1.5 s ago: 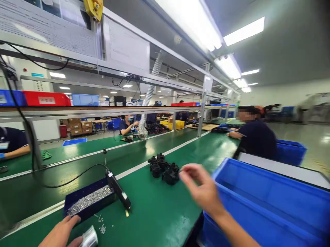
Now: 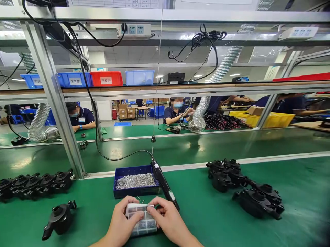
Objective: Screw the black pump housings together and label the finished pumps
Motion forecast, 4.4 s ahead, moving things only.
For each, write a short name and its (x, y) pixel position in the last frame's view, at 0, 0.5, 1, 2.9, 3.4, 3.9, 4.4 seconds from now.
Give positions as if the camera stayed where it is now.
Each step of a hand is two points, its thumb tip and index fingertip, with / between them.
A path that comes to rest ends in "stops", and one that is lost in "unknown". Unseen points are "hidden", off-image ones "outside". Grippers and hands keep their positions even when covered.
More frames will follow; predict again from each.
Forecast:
roll of silver labels: (141, 220) (140, 220) (143, 220) hidden hidden (164, 229) (164, 229)
black pump housing: (255, 204) (255, 204) (255, 204) (262, 207) (231, 232) outside outside
left hand: (142, 212)/(138, 207) (139, 205)/(135, 214) (140, 203)/(138, 208) unknown
right hand: (146, 207)/(148, 211) (148, 203)/(151, 216) (150, 206)/(145, 190) (267, 200)/(282, 172) outside/(242, 239) outside/(252, 243) outside/(233, 234)

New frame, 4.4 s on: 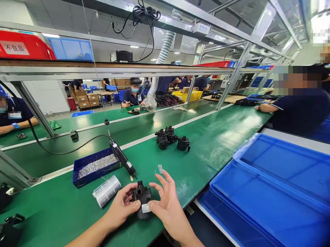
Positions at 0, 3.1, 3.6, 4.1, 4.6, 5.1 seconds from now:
black pump housing: (183, 144) (183, 144) (180, 145) (146, 203) (139, 200) (138, 199)
right hand: (150, 199)/(161, 172) (212, 164)/(235, 155) (181, 143)/(193, 127) (152, 201)/(161, 181) (155, 193)/(162, 176) (142, 196)/(149, 178)

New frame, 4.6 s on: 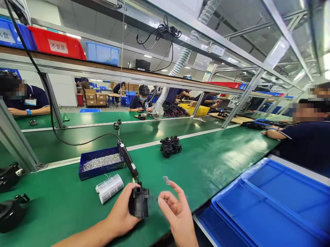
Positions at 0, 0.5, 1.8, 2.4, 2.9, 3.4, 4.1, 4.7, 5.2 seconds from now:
black pump housing: (139, 202) (139, 201) (138, 200) (136, 198) (138, 204) (133, 197) (138, 203) stops
left hand: (142, 214)/(142, 191) (142, 210)/(141, 189) (143, 209)/(141, 188) (135, 204)/(139, 188) (133, 207)/(136, 182) (132, 197)/(130, 179) (142, 211)/(137, 184) (145, 210)/(139, 189) (145, 210)/(139, 189)
right hand: (159, 196)/(166, 182) (146, 197)/(152, 182) (147, 197)/(159, 180) (148, 203)/(162, 186) (161, 200)/(171, 188) (153, 209)/(160, 184) (157, 203)/(163, 183) (147, 198)/(152, 182) (144, 198)/(154, 181)

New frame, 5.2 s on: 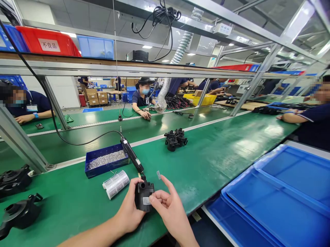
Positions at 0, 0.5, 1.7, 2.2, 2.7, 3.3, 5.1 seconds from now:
black pump housing: (144, 196) (144, 195) outside stops
black pump housing: (172, 143) (172, 143) (172, 143) (173, 140) (154, 201) (147, 200) outside
right hand: (151, 193)/(160, 176) (151, 197)/(161, 177) (271, 180)/outside (173, 151)/(172, 129) (146, 218)/(160, 167) (154, 198)/(153, 207) outside

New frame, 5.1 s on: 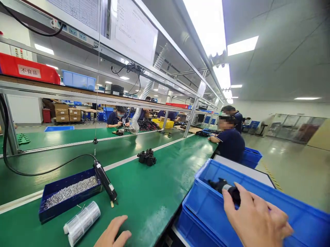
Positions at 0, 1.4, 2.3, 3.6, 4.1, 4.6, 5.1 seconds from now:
roll of silver labels: (82, 222) (100, 198) (97, 201) (102, 208) (73, 217) (36, 229) outside
black pump housing: (150, 160) (150, 160) (150, 160) (150, 160) (151, 158) (135, 220) (120, 238)
left hand: (123, 241)/(129, 232) (97, 192)/(95, 198) (96, 188)/(94, 194) (96, 219)/(101, 199) unknown
right hand: (231, 190)/(238, 184) (105, 189)/(105, 195) (106, 189)/(109, 176) (140, 157)/(139, 148) (151, 157)/(153, 148) (141, 209)/(141, 190) (131, 201)/(137, 184)

